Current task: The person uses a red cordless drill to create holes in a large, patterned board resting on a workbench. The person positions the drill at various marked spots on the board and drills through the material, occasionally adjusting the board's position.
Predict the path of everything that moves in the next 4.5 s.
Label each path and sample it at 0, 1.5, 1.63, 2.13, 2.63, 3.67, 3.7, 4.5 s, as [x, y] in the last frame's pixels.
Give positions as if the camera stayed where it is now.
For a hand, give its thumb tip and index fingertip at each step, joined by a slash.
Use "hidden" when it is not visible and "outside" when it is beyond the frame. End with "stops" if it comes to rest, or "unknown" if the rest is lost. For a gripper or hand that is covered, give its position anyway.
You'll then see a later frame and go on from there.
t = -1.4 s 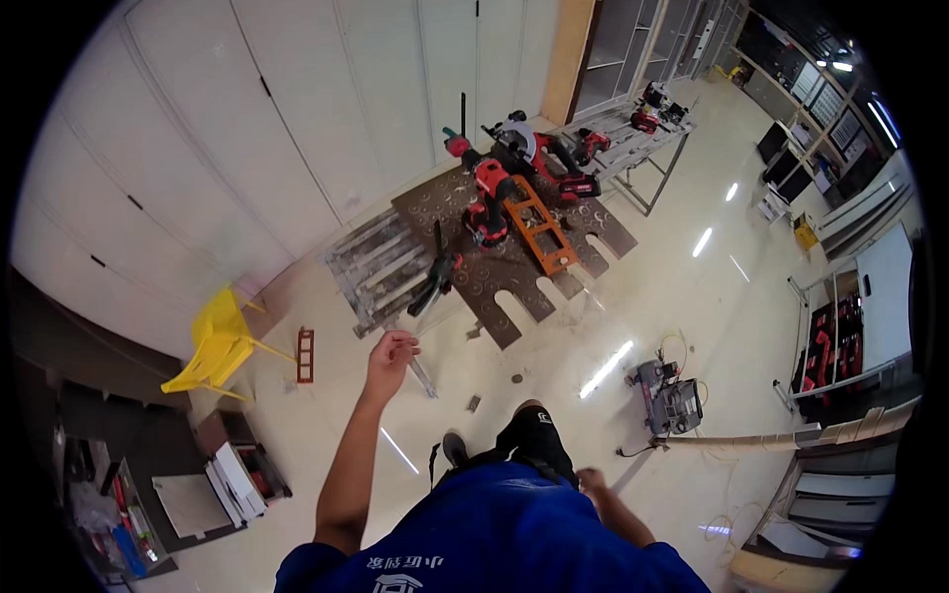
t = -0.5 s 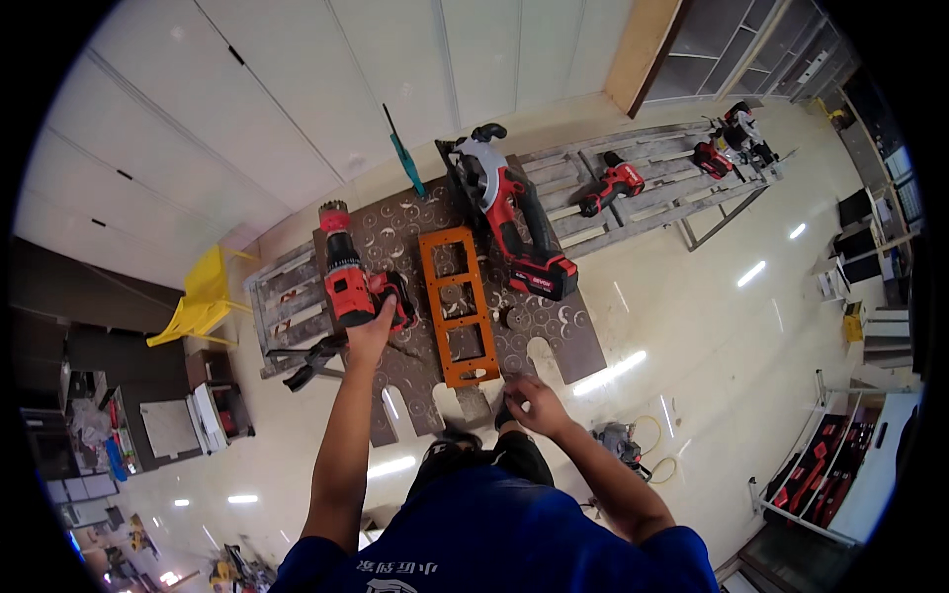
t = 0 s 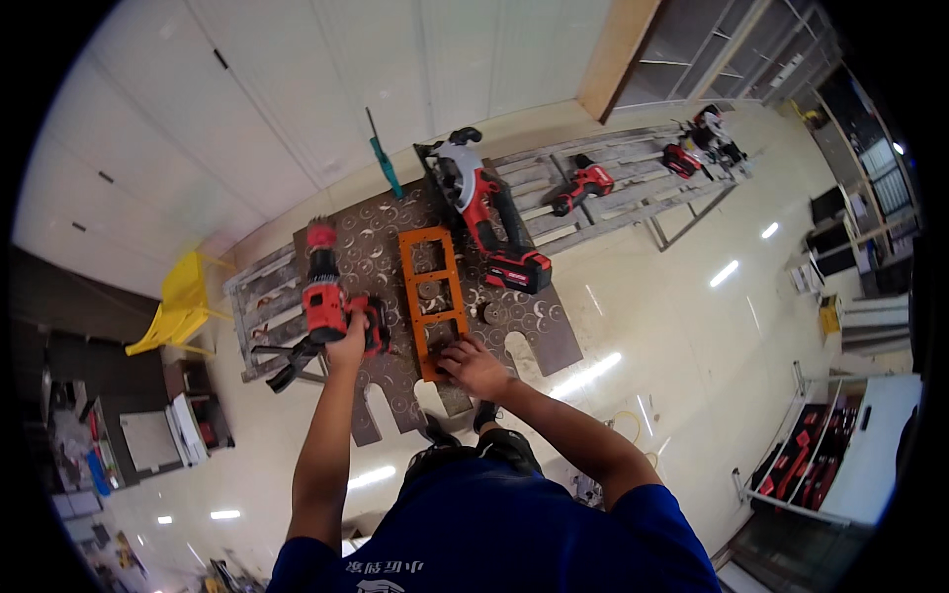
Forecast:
red cordless drill with hole saw: [325, 302] [438, 438] [440, 452] [468, 469] [459, 461] [526, 371] [529, 367] [545, 348]
orange rectangular template: [434, 301] [398, 274] stops
left hand: [358, 308]/[358, 315] [463, 449]/[469, 457] [467, 460]/[471, 465] [494, 488]/[481, 480] [484, 482]/[478, 485] [551, 403]/[535, 386] [557, 397]/[541, 380] [570, 375]/[563, 376]
right hand: [453, 381]/[439, 362] [627, 415]/[624, 415] [619, 390]/[617, 388] [602, 371]/[598, 366] [602, 358]/[598, 355] [604, 305]/[599, 303] [604, 299]/[599, 298] [529, 300]/[503, 281]

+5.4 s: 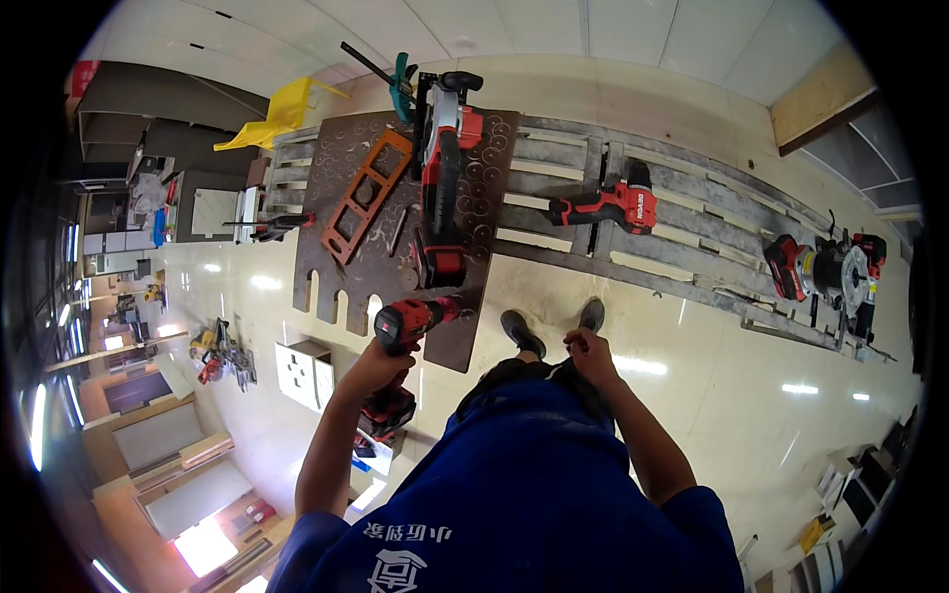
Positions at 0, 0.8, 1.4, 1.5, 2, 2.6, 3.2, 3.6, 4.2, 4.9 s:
red cordless drill with hole saw: [406, 320] [392, 315] [410, 349] [412, 353] [406, 358] [412, 363] [434, 381] [438, 375] [433, 372] [426, 377]
left hand: [412, 362]/[415, 348] [403, 359]/[410, 345] [412, 391]/[418, 373] [415, 394]/[420, 375] [411, 394]/[414, 377] [413, 391]/[408, 378] [430, 411]/[428, 396] [429, 404]/[424, 393] stops
right hand: [576, 343]/[570, 339] [581, 334]/[577, 329] [581, 333]/[577, 329] [579, 335]/[575, 329] [570, 332]/[565, 328] [508, 300]/[509, 298] [521, 299]/[519, 298] [527, 300]/[525, 298] [495, 297]/[501, 297] [483, 280]/[493, 268]

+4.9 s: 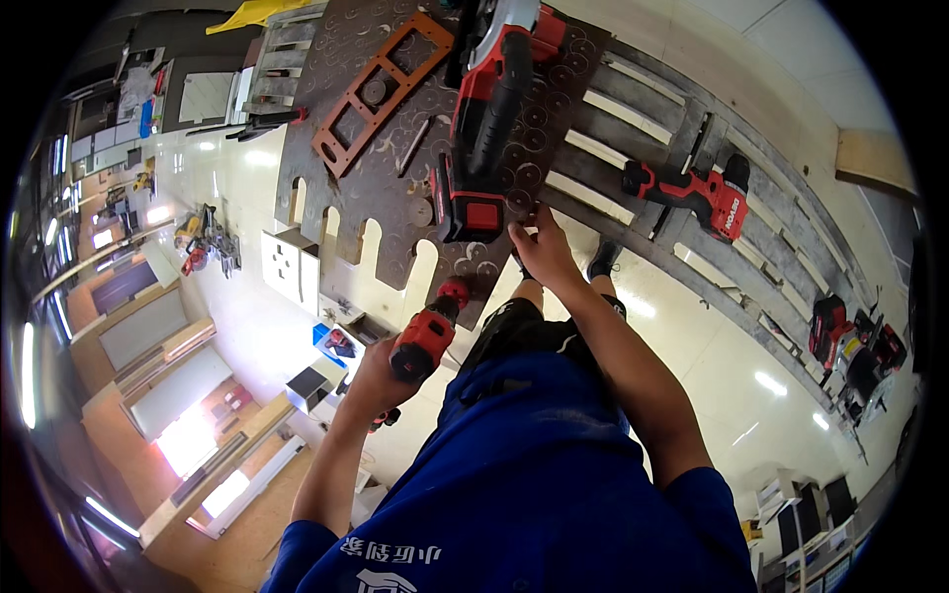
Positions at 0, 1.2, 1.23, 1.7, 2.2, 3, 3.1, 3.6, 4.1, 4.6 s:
red cordless drill with hole saw: [426, 338] [409, 329] [409, 329] [405, 331] [409, 332] [407, 326] [412, 325] [395, 334] [395, 344] [406, 319]
red and silver cordless circular saw: [492, 96] [492, 96] [492, 96] [492, 96] [492, 96] [492, 96] [495, 80] [503, 93] [532, 84] [813, 269]
left hand: [423, 366]/[420, 354] [406, 363]/[402, 343] [406, 363]/[402, 343] [402, 363]/[399, 340] [405, 364]/[401, 348] [404, 357]/[399, 347] [413, 354]/[406, 344] [406, 366]/[407, 343] [405, 373]/[406, 354] [413, 354]/[411, 330]
right hand: [512, 226]/[525, 210] [513, 217]/[523, 221] [513, 217]/[523, 222] [512, 217]/[522, 217] [513, 216]/[523, 219] [534, 143]/[538, 139] [488, 118]/[500, 125] [494, 97]/[505, 95] [530, 113]/[531, 102] [809, 288]/[814, 271]

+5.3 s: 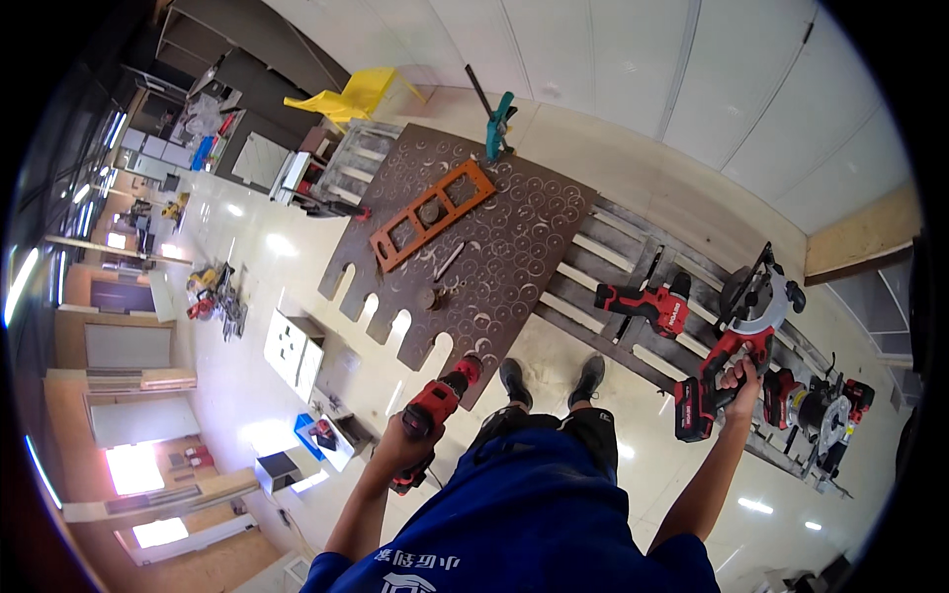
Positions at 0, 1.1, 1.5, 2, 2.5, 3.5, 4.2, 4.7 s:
red cordless drill with hole saw: [432, 406] [415, 402] [387, 412] [385, 419] [391, 426] [434, 405] [430, 412] [431, 420]
red and silver cordless circular saw: [737, 341] [713, 358] stops
left hand: [441, 428]/[434, 416] [417, 427]/[418, 411] [405, 438]/[408, 418] [400, 439]/[405, 421] [399, 441]/[400, 431] [435, 423]/[431, 408] [437, 427]/[434, 417] [435, 433]/[430, 422]
right hand: [748, 357]/[748, 343] [548, 368]/[546, 365] [521, 395]/[517, 392] [524, 402]/[520, 400] [512, 355]/[510, 351] [520, 319]/[519, 334] stops

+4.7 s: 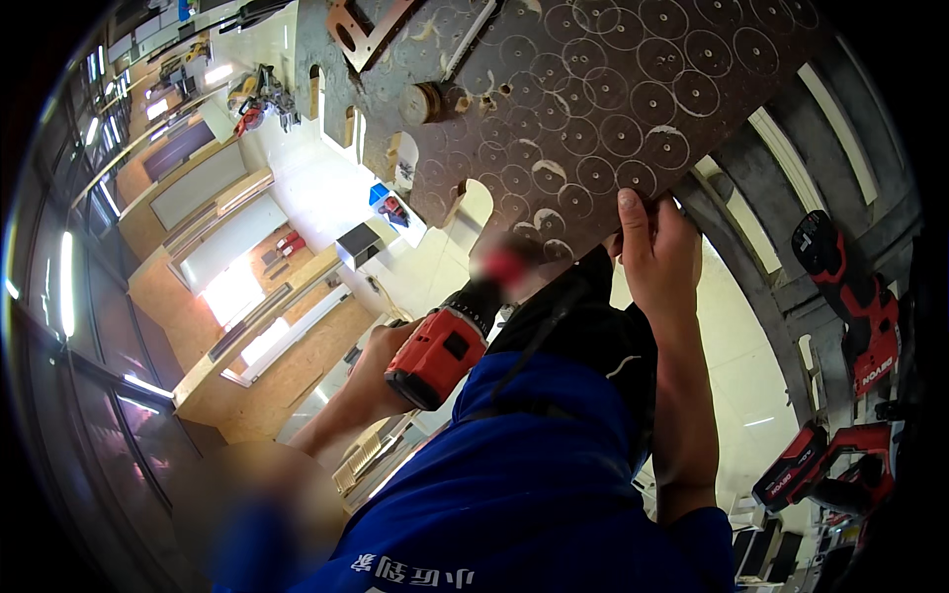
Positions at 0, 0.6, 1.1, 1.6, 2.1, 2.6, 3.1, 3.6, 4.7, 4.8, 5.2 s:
red cordless drill with hole saw: [443, 347] [441, 345] [441, 347] [440, 346] [438, 349] [436, 351] [438, 356] [440, 361] [444, 374] stops
left hand: [446, 374]/[441, 353] [448, 372]/[439, 355] [449, 373]/[438, 356] [441, 376]/[433, 357] [442, 381]/[441, 361] [443, 376]/[441, 362] [446, 378]/[448, 366] [447, 389]/[450, 372] [458, 390]/[455, 375] stops

